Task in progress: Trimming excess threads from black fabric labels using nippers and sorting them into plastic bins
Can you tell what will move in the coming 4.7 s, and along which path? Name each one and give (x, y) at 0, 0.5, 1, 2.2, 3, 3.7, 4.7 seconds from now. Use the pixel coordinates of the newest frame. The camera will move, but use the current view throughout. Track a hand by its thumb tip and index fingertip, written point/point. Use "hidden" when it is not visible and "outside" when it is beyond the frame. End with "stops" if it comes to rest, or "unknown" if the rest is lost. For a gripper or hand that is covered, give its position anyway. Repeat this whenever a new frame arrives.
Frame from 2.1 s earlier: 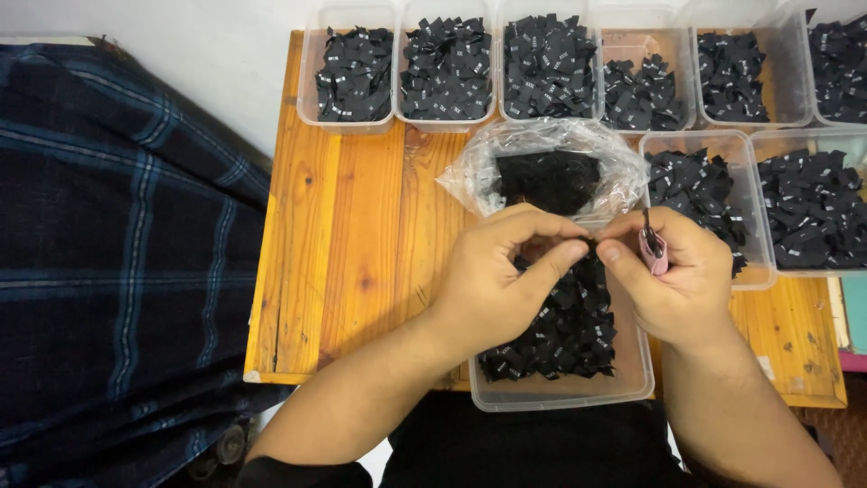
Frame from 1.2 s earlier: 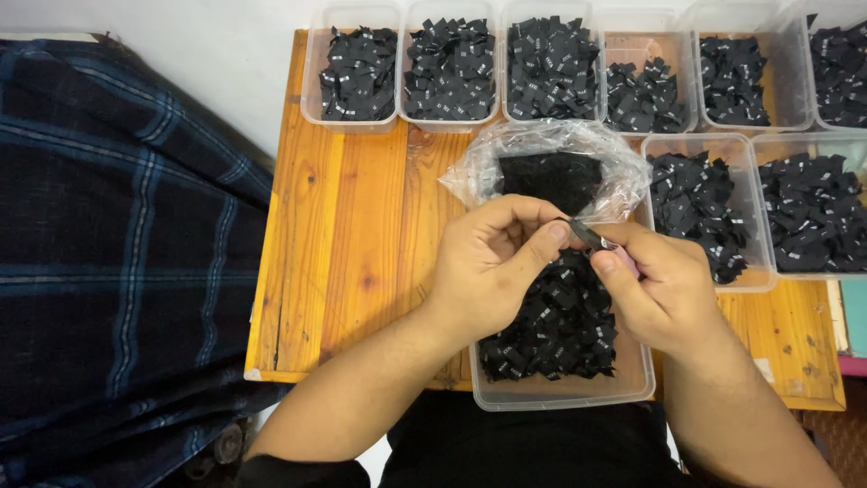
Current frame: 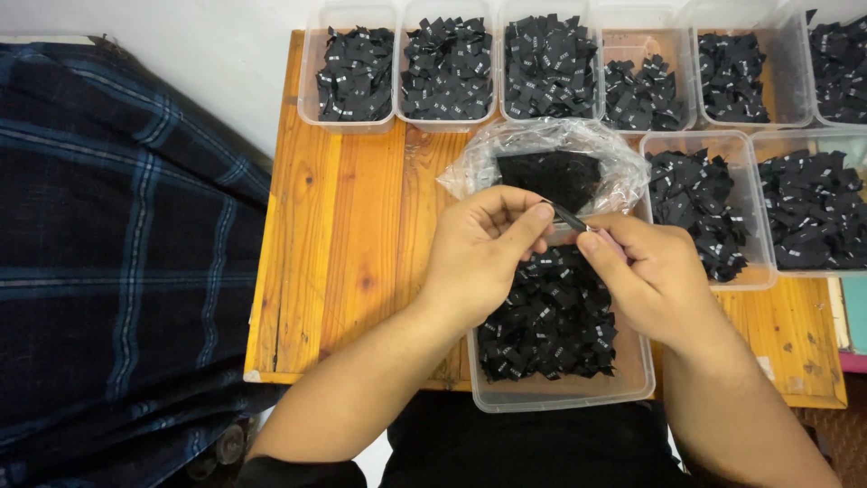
left hand: (548, 208)/(552, 214) (546, 200)/(549, 211) (548, 207)/(553, 200) (551, 210)/(554, 200) (553, 206)/(555, 197) (550, 204)/(550, 196) (560, 209)/(564, 205)
right hand: (587, 238)/(570, 236) (584, 230)/(576, 248) (595, 223)/(583, 248) (589, 233)/(576, 232) stops

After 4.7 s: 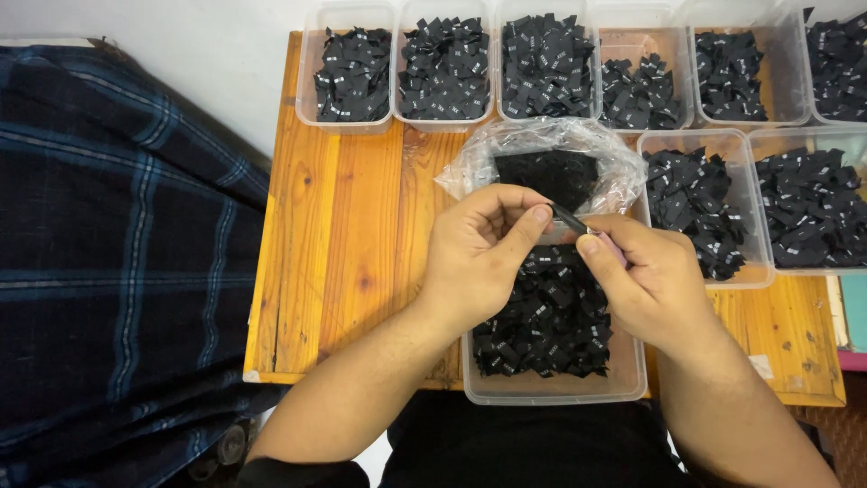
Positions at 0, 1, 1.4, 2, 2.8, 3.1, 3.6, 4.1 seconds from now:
pink-handled thread nippers: (592, 235) (591, 234) (592, 235) (593, 235) (593, 236) (592, 237) (594, 238) (618, 207)
right hand: (585, 230)/(568, 235) (588, 236)/(573, 236) (586, 237)/(573, 235) (585, 238)/(573, 236) (587, 235)/(571, 237) (586, 234)/(570, 235) (580, 234)/(571, 236) (622, 220)/(602, 202)

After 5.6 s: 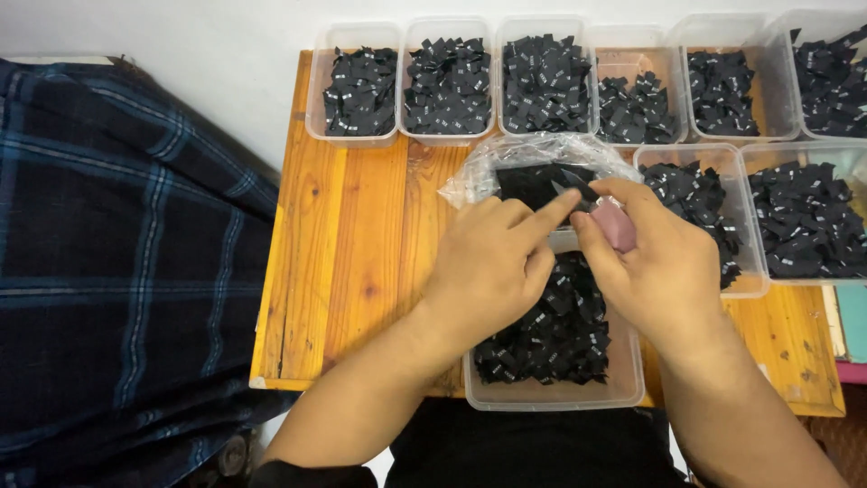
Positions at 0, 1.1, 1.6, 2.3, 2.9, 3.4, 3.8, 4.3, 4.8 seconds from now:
pink-handled thread nippers: (604, 211) (638, 191) (566, 73) (563, 99) (772, 246) (787, 269) (798, 287) (812, 308) (811, 313)
left hand: (539, 235)/(567, 190) (538, 205)/(527, 209) (569, 272)/(567, 261) (523, 294)/(540, 299) (507, 266)/(537, 257) (489, 293)/(513, 298) (508, 292)/(509, 314) (515, 288)/(518, 319) (517, 284)/(526, 296)
right hand: (586, 218)/(604, 188) (601, 197)/(599, 209) (535, 90)/(555, 109) (547, 99)/(531, 92) (722, 235)/(713, 228) (795, 276)/(779, 260) (772, 287)/(763, 275) (762, 293)/(758, 280) (759, 291)/(753, 284)

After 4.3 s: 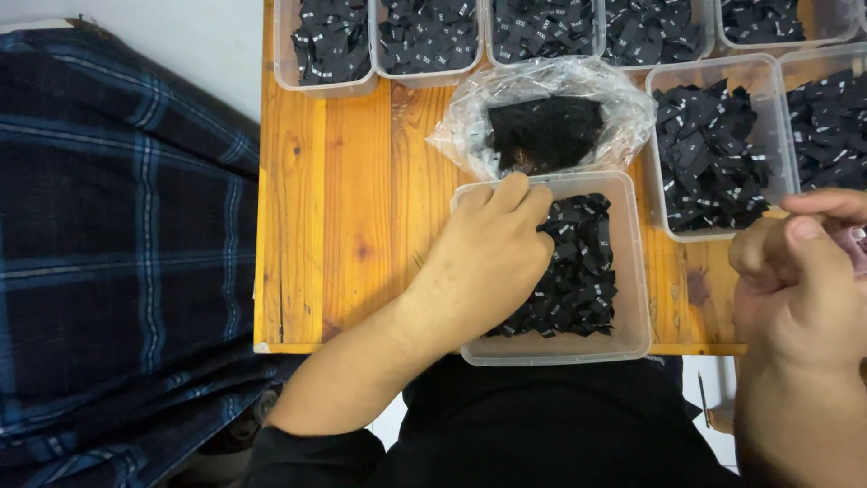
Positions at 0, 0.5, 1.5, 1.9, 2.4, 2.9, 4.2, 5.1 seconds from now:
pink-handled thread nippers: (853, 243) (852, 248) (639, 244) (659, 223) (642, 219) (640, 222) (629, 243) (597, 205)
small black fabric label: hidden hidden (570, 244) (601, 224) (585, 228) (561, 203) (564, 216) (539, 179)
left hand: (510, 240)/(514, 273) (512, 235)/(522, 248) (560, 244)/(558, 250) (545, 214)/(556, 212) (578, 237)/(586, 213) (556, 210)/(561, 199) (560, 221)/(565, 216) (537, 184)/(541, 186)
right hand: (794, 229)/(790, 213) (790, 227)/(784, 218) (594, 253)/(589, 244) (613, 220)/(612, 232) (594, 230)/(581, 229) (636, 239)/(630, 206) (612, 248)/(614, 222) (585, 208)/(580, 198)

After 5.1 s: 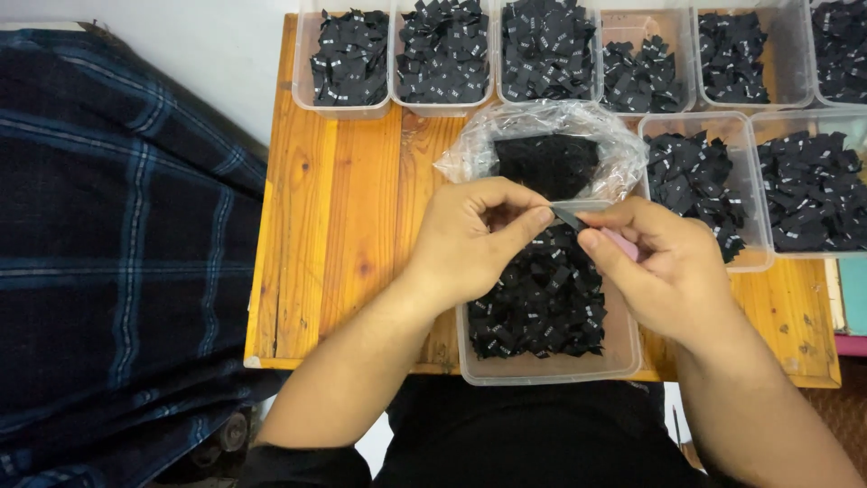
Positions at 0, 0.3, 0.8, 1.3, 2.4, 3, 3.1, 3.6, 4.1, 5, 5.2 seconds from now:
pink-handled thread nippers: (599, 235) (598, 229) (634, 213) (632, 222) (669, 198) (673, 211) (679, 224) (709, 223) (718, 209) (651, 240) (652, 239)
small black fabric label: (550, 207) (548, 205) (542, 193) (568, 213) (331, 76) hidden hidden hidden hidden hidden hidden
left hand: (548, 212)/(551, 214) (547, 207)/(551, 211) (545, 205)/(549, 177) (559, 219)/(552, 209) (344, 86)/(332, 76) (419, 119)/(416, 81) (463, 159)/(471, 133) (501, 275)/(516, 286) (547, 273)/(556, 287) (586, 256)/(588, 200) (589, 258)/(596, 210)
right hand: (587, 237)/(583, 227) (586, 229)/(581, 223) (609, 219)/(604, 197) (584, 225)/(584, 219) (637, 201)/(620, 199) (633, 208)/(603, 205) (637, 219)/(608, 211) (694, 216)/(646, 214) (693, 203)/(652, 200) (600, 247)/(599, 234) (597, 242)/(600, 241)

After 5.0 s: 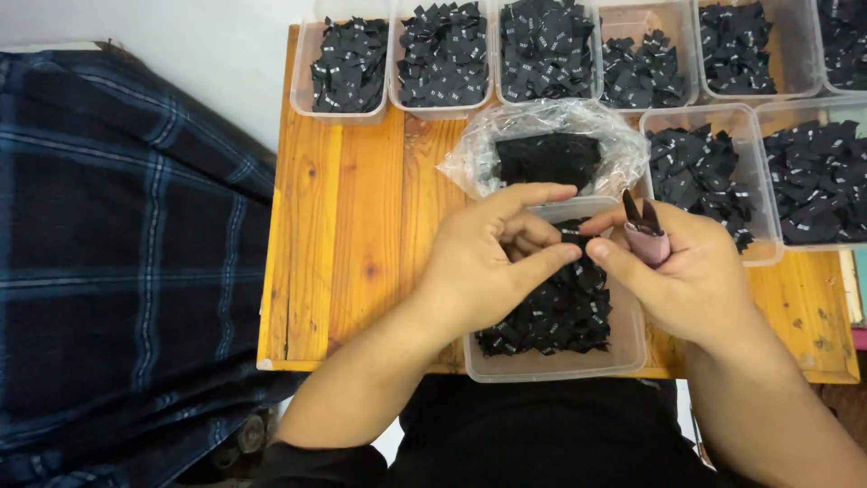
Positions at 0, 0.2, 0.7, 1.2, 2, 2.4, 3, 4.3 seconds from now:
pink-handled thread nippers: (646, 236) (646, 235) (651, 231) (666, 223) (668, 222) (670, 216) (619, 214) (594, 247)
small black fabric label: (573, 237) (574, 238) (581, 233) (598, 218) (595, 220) (600, 213) (585, 229) (553, 211)
left hand: (578, 254)/(578, 199) (580, 256)/(586, 208) (577, 246)/(581, 208) (577, 239)/(576, 204) (578, 247)/(583, 206) (577, 249)/(591, 224) (566, 233)/(570, 225) (544, 218)/(547, 207)
right hand: (595, 244)/(594, 231) (592, 240)/(595, 238) (595, 231)/(592, 218) (609, 222)/(612, 228) (608, 222)/(609, 225) (611, 218)/(612, 220) (615, 226)/(576, 219) (589, 256)/(583, 230)

